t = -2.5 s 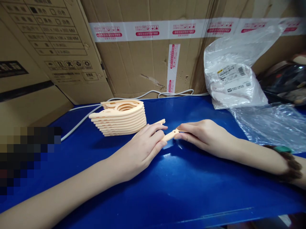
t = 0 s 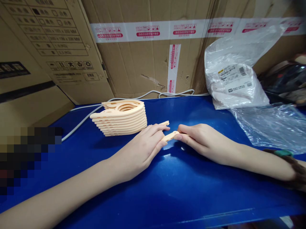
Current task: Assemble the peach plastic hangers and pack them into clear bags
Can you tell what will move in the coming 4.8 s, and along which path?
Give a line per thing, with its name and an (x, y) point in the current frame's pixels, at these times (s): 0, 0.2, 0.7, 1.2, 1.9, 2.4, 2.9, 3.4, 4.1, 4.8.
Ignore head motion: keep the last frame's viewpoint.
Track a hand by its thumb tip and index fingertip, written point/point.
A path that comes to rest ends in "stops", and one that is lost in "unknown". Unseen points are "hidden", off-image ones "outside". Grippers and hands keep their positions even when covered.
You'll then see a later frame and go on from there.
peach folding plastic hanger: (163, 133) (163, 133) (163, 133) (163, 134) (164, 134) (164, 135) (165, 135) (165, 137) (165, 138) (165, 144)
left hand: (166, 142)/(174, 140) (167, 143)/(174, 139) (167, 143)/(173, 141) (166, 145)/(174, 138) (167, 145)/(174, 139) (167, 145)/(174, 141) (167, 145)/(173, 143) (167, 147)/(174, 141) (169, 148)/(175, 142) (166, 145)/(169, 153)
right hand: (175, 136)/(186, 144) (175, 135)/(182, 145) (175, 136)/(181, 144) (177, 139)/(186, 143) (179, 140)/(186, 139) (179, 140)/(188, 140) (178, 141)/(188, 141) (178, 144)/(191, 144) (178, 144)/(192, 146) (183, 155)/(200, 153)

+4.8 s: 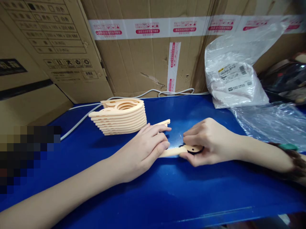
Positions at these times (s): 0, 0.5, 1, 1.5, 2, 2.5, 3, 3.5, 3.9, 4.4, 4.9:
peach folding plastic hanger: (165, 142) (163, 147) (163, 146) (162, 146) (162, 147) (164, 147) (163, 149) (163, 148) (163, 145) (164, 141) (166, 140)
left hand: (166, 143)/(169, 152) (162, 144)/(170, 136) (164, 142)/(167, 138) (165, 143)/(167, 138) (164, 142)/(168, 138) (159, 142)/(157, 134) (160, 139)/(155, 131) (160, 140)/(155, 133) (159, 139)/(156, 134) (154, 134)/(159, 134) (153, 136)/(165, 132)
right hand: (183, 154)/(201, 151) (181, 174)/(198, 155) (181, 175)/(192, 156) (179, 174)/(190, 156) (179, 174)/(189, 155) (181, 171)/(190, 145) (177, 181)/(184, 164) (181, 169)/(175, 166) (184, 159)/(173, 159) (183, 148)/(175, 149) (184, 141)/(176, 141)

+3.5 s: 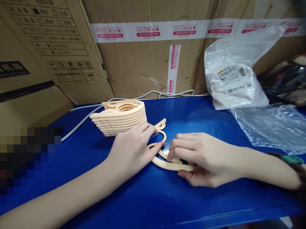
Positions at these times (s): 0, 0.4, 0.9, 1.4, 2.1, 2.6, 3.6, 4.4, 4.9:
peach folding plastic hanger: (164, 149) (163, 146) (165, 142) (166, 141) (180, 150) (177, 153) (170, 132) (119, 88) (117, 103)
left hand: (160, 141)/(156, 135) (160, 141)/(157, 135) (155, 136)/(159, 135) (154, 138)/(165, 134) (162, 148)/(172, 133) (170, 163)/(171, 129) (167, 148)/(169, 115) (113, 95)/(117, 77) (116, 109)/(118, 94)
right hand: (181, 171)/(175, 168) (184, 160)/(173, 160) (183, 150)/(176, 151) (184, 142)/(177, 143) (182, 139)/(179, 136) (180, 133)/(184, 135) (183, 130)/(188, 137) (179, 141)/(170, 126) (179, 141)/(170, 126)

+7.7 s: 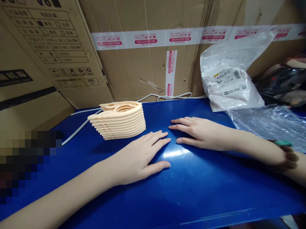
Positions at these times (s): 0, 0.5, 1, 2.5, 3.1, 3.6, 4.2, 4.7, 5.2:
peach folding plastic hanger: (117, 109) (117, 109) (117, 109) (117, 109) (117, 109) (117, 109) (119, 110) (161, 137) (164, 131)
clear plastic bag: (268, 127) (268, 127) (262, 126) (193, 148) (190, 143) (185, 142) stops
left hand: (170, 166)/(172, 141) (171, 166)/(171, 142) (170, 167)/(170, 142) (174, 166)/(169, 139) (167, 157)/(173, 134) (127, 117)/(121, 94) (129, 118)/(121, 105) (169, 158)/(157, 118) (163, 153)/(155, 110)
right hand: (179, 141)/(170, 128) (227, 98)/(241, 104) (223, 112)/(233, 113) (182, 150)/(174, 129) (185, 145)/(176, 127) (179, 145)/(173, 128) (179, 144)/(171, 130) (176, 138)/(170, 141) (182, 133)/(174, 133)

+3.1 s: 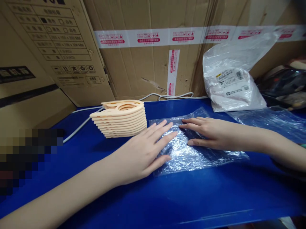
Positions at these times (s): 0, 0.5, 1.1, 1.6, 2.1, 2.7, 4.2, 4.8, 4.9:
peach folding plastic hanger: (119, 107) (119, 107) (122, 108) (165, 135) (168, 130) (169, 133) (198, 130) (193, 129) (189, 129)
clear plastic bag: (194, 142) (188, 141) (187, 140) (187, 140) (187, 140) (187, 140) (190, 142) stops
left hand: (170, 155)/(176, 133) (130, 115)/(124, 92) (132, 116)/(123, 103) (172, 157)/(161, 116) (166, 151)/(158, 109) (167, 150)/(158, 116) (164, 158)/(168, 149) stops
right hand: (188, 144)/(178, 127) (181, 144)/(175, 127) (181, 143)/(173, 129) (180, 137)/(173, 140) (185, 132)/(177, 132) (180, 150)/(172, 116) (203, 138)/(192, 122) (204, 135)/(194, 118) (200, 134)/(191, 117)

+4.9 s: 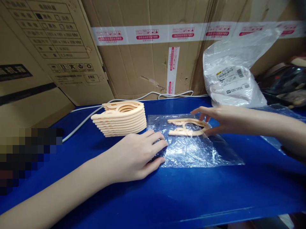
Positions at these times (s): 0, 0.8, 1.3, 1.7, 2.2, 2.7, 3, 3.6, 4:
peach folding plastic hanger: (189, 127) (172, 125) (168, 125) stops
peach folding plastic hanger: (120, 109) (120, 109) (120, 109) (120, 109) (119, 110) (136, 108) (165, 133) (166, 132) (168, 135)
left hand: (163, 157)/(167, 148) (164, 159)/(177, 152) (163, 159)/(177, 152) (161, 147)/(180, 133) (117, 116)/(119, 94) (136, 120)/(137, 93) (166, 151)/(168, 114) (166, 152)/(171, 117) (165, 154)/(172, 118)
right hand: (200, 132)/(191, 115) (186, 131)/(182, 112) (183, 129)/(180, 114) (187, 127)/(182, 113) (194, 117)/(192, 106) (189, 115)/(186, 105) (184, 126)/(176, 115) (185, 127)/(177, 117) (187, 131)/(173, 119)

